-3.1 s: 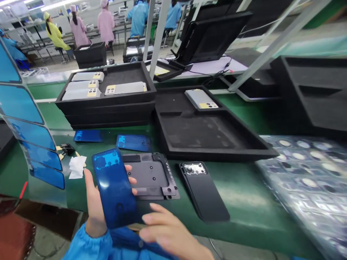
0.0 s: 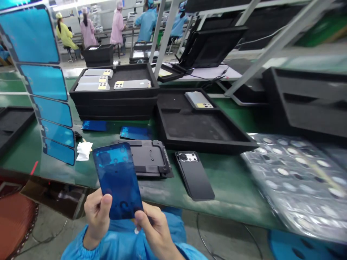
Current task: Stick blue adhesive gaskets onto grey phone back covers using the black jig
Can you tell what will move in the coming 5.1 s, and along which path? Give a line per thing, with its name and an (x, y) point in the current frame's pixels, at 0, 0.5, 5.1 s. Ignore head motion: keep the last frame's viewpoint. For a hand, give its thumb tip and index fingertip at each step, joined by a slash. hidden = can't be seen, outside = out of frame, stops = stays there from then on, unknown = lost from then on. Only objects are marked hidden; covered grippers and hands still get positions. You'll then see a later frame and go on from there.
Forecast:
grey phone back cover: (118, 181) (153, 183) (138, 137)
left hand: (109, 192)/(104, 216) (148, 202)/(144, 214) (95, 178)/(99, 177)
right hand: (136, 209)/(137, 232) (142, 199)/(161, 173) unknown

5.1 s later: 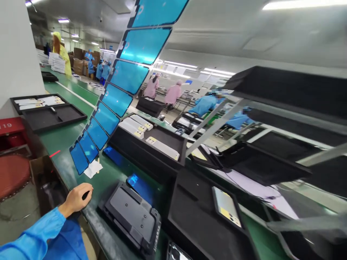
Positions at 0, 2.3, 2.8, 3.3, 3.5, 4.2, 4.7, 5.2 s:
grey phone back cover: (178, 253) (178, 253) (178, 253) (178, 253) (178, 253) outside outside (113, 220)
blue adhesive gasket: (79, 157) (84, 165) (114, 169) (144, 205) (142, 203) (138, 203) stops
blue adhesive gasket: (88, 147) hidden hidden (102, 149) stops
clear strip of blue gaskets: (125, 83) (103, 117) (99, 137) (97, 153) stops

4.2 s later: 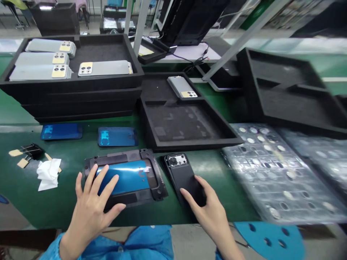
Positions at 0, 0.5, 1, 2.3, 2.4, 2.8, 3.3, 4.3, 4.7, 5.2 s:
grey phone back cover: (184, 181) (230, 200) (116, 242) (132, 181) (132, 180) (132, 181) (131, 180) (130, 180) (125, 178) (125, 178)
left hand: (120, 199)/(118, 177) (128, 246)/(101, 211) unknown
right hand: (184, 187)/(194, 177) (216, 212)/(232, 197) outside/(133, 232) (147, 185)/(139, 166) (148, 186)/(139, 166) (146, 186)/(139, 169) (146, 185)/(139, 168) (142, 188)/(132, 169) (142, 195)/(139, 167) (143, 207)/(148, 178)

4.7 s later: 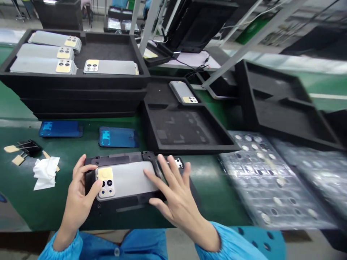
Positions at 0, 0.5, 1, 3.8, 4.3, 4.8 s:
grey phone back cover: (126, 180) (128, 179) (126, 179) (112, 256) (111, 226) (98, 212)
blue adhesive gasket: hidden hidden hidden outside (132, 242) (105, 219)
left hand: (101, 178)/(96, 170) (101, 176)/(94, 168) (100, 176)/(93, 170) (75, 222)/(121, 215) (77, 192)/(121, 189) (67, 186)/(103, 180)
right hand: (143, 197)/(141, 169) (145, 210)/(150, 181) (110, 196)/(115, 172) unknown

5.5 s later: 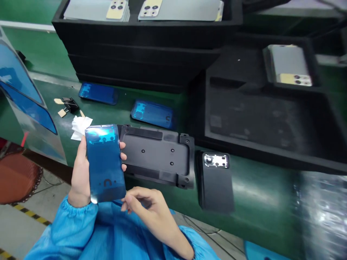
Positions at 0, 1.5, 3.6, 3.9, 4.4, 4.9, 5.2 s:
grey phone back cover: (105, 163) (122, 181) (147, 108) stops
blue adhesive gasket: (105, 163) (122, 181) (147, 108) stops
blue adhesive gasket: (31, 110) (31, 110) (33, 136) (23, 143) (38, 142) (163, 151) (156, 150)
clear strip of blue gaskets: (26, 97) (26, 97) outside outside outside outside outside
left hand: (89, 135)/(118, 140) (71, 186)/(102, 159) outside/(9, 158) (4, 177)/(17, 180) (13, 171)/outside (80, 158)/(74, 146) (136, 164)/(142, 150)
right hand: (122, 192)/(121, 210) (155, 245)/(164, 217) (54, 210)/(15, 199) (37, 185)/outside (68, 156)/(23, 161) (176, 153)/(220, 137) (170, 153)/(193, 135)

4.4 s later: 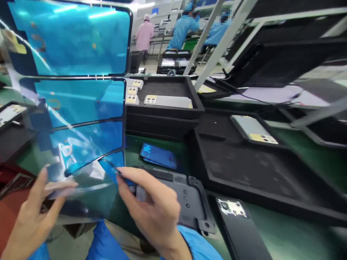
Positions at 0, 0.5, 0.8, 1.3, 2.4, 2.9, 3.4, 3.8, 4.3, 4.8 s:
grey phone back cover: (241, 230) (241, 230) (241, 230) (241, 230) hidden hidden (268, 249) (178, 189) (175, 186) (174, 188)
blue adhesive gasket: (113, 168) (184, 192) (178, 190) (171, 190) (163, 184) (163, 184) (163, 184) (163, 184) hidden hidden
clear strip of blue gaskets: (73, 105) (84, 160) stops
left hand: (66, 192)/(50, 163) (111, 190)/(115, 176) (160, 204)/(164, 189) (166, 209)/(164, 187) unknown
right hand: (125, 179)/(113, 176) (197, 194)/(230, 182) (191, 194)/(207, 178) (247, 223)/(257, 215) unknown

